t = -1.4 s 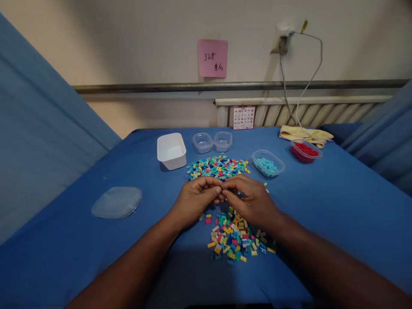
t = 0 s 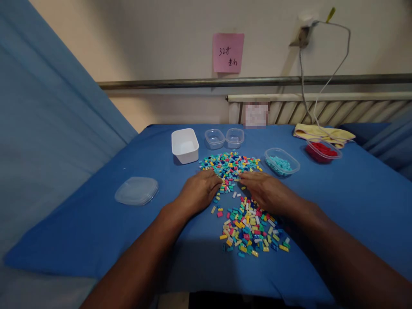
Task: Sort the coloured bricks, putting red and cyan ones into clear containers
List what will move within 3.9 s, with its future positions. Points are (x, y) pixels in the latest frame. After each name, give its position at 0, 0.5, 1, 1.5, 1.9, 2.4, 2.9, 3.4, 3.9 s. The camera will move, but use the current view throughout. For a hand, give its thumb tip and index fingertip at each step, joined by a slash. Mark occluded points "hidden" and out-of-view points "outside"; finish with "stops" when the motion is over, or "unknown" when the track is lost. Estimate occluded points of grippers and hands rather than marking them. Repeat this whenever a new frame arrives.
small cyan brick: hidden hidden hidden hidden (236, 204) (239, 204) (284, 159) hidden hidden
left hand: (221, 184)/(221, 186) (223, 186)/(225, 188) (220, 183)/(223, 184) (217, 189)/(223, 191) (213, 185)/(219, 186) (211, 196)/(218, 198) (214, 196)/(225, 198) (214, 200)/(223, 200) (214, 199)/(217, 197)
right hand: (250, 192)/(237, 186) (245, 199)/(234, 199) (236, 185)/(233, 188) (240, 194)/(233, 196) (244, 205)/(243, 211) (243, 207)/(246, 212) (285, 159)/(282, 154) (232, 209)/(222, 210) (225, 205)/(218, 204)

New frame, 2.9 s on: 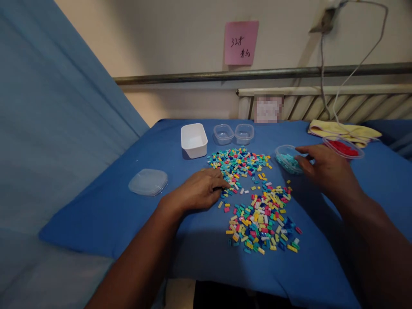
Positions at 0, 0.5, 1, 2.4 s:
left hand: (221, 190)/(232, 192) (221, 194)/(230, 194) (221, 193)/(224, 191) (239, 181)/(240, 183)
right hand: (298, 155)/(295, 150) (239, 204)/(229, 204) (232, 200)/(225, 199) (241, 183)/(240, 181)

